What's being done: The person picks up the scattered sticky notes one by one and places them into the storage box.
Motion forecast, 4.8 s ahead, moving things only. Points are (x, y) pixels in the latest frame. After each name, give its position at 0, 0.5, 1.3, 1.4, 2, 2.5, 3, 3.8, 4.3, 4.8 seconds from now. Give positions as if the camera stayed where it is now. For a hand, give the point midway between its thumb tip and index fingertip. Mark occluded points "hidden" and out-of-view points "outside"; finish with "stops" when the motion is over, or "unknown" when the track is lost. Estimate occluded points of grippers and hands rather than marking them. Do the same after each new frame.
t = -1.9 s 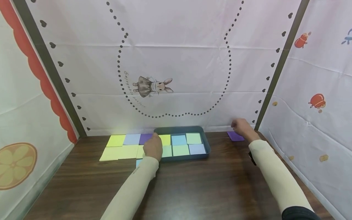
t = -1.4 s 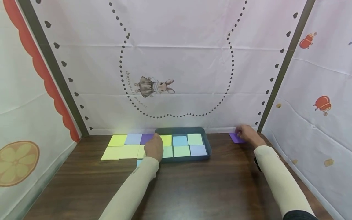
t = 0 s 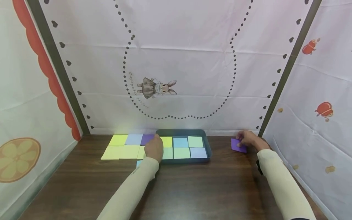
purple sticky note: (239, 145) (237, 147) (227, 142) (225, 140) (207, 137) (199, 149) (198, 151) stops
left hand: (150, 141) (151, 141) (151, 140) (151, 140) (152, 141) (151, 140) (151, 141) (151, 141) (150, 140) (142, 132)
right hand: (230, 143) (231, 142) (219, 136) (218, 134) (201, 131) (192, 141) (190, 147) (191, 148) (192, 148) (197, 134)

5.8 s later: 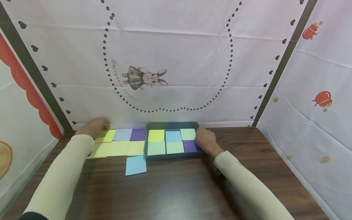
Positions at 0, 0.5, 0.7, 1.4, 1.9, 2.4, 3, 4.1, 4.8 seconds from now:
bright yellow sticky note: (107, 136) (108, 136) (107, 135) (105, 136) (102, 135) (103, 127) (139, 126) (156, 150) (157, 151)
left hand: (100, 133) (100, 133) (100, 133) (98, 132) (94, 129) (96, 120) (131, 119) (150, 143) (147, 145)

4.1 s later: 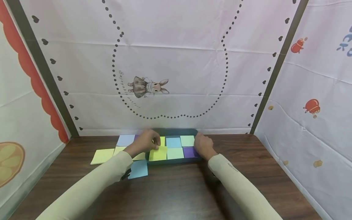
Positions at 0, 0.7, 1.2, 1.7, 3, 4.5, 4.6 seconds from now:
left hand: (152, 147) (149, 149) (152, 146) (152, 148) (130, 137) (123, 137) (123, 138)

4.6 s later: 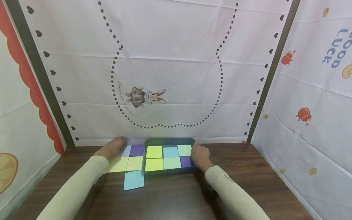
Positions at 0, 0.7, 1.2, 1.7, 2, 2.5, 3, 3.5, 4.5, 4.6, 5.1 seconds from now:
pale lavender-blue sticky note: (126, 151) (126, 150) (124, 151) (122, 151) (121, 150) (122, 145) (132, 139) (140, 137) (152, 140) (153, 141) (154, 148)
left hand: (120, 147) (119, 146) (119, 146) (117, 142) (114, 142) (115, 137) (126, 130) (132, 128) (145, 132) (146, 133) (148, 139)

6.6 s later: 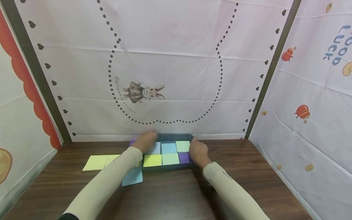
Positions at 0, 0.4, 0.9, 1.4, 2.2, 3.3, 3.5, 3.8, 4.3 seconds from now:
left hand: (149, 141) (148, 141) (148, 141) (146, 138) (132, 134) (131, 142) stops

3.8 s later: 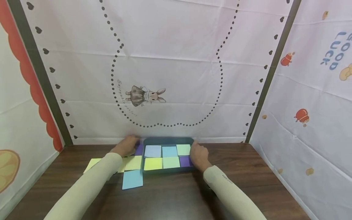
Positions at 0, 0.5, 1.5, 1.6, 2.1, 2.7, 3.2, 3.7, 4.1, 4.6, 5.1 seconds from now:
purple sticky note: (139, 149) (139, 149) (138, 149) (137, 149) (134, 148) (130, 142) (135, 132) (146, 134) (156, 138) (161, 140) (165, 146)
left hand: (132, 146) (132, 145) (130, 143) (130, 143) (126, 142) (122, 136) (126, 127) (138, 128) (148, 131) (154, 134) (159, 139)

